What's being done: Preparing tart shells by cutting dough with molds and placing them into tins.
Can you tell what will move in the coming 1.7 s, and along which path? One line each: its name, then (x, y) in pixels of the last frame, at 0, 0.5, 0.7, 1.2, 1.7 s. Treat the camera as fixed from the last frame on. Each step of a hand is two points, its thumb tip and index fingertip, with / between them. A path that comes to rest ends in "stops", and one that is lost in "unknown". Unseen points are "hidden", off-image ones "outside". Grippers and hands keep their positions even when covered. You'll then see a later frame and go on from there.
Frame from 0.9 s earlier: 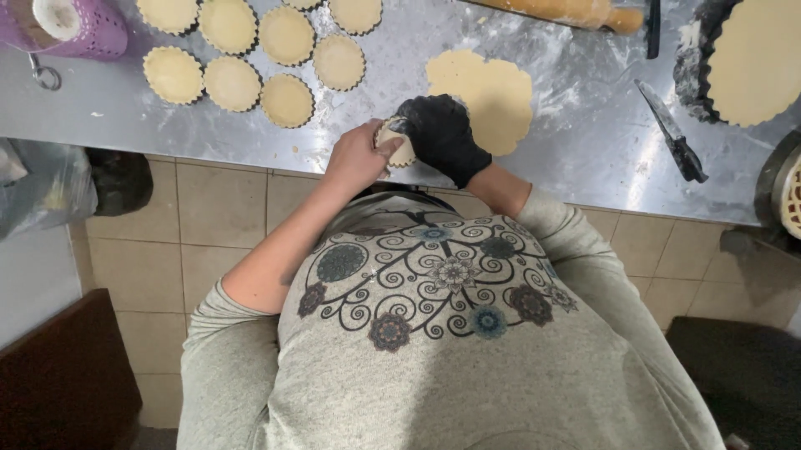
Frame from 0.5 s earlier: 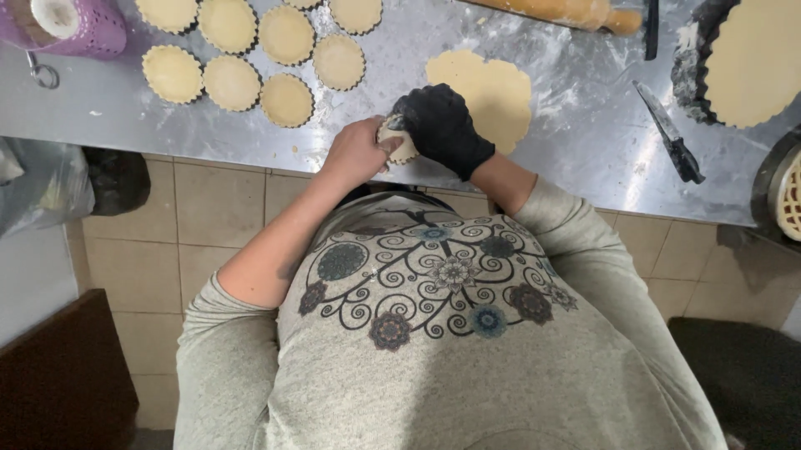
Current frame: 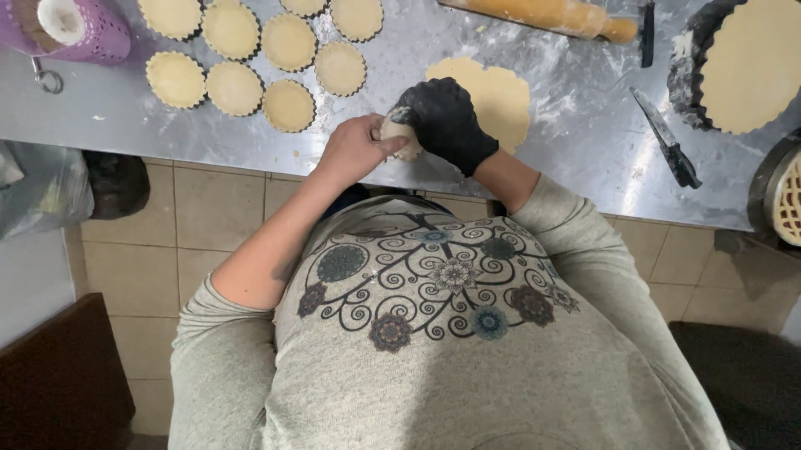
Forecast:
left hand: (402, 144)/(384, 134) (398, 140)/(395, 130) (388, 136)/(388, 120) (387, 139)/(383, 109) (380, 131)/(383, 114)

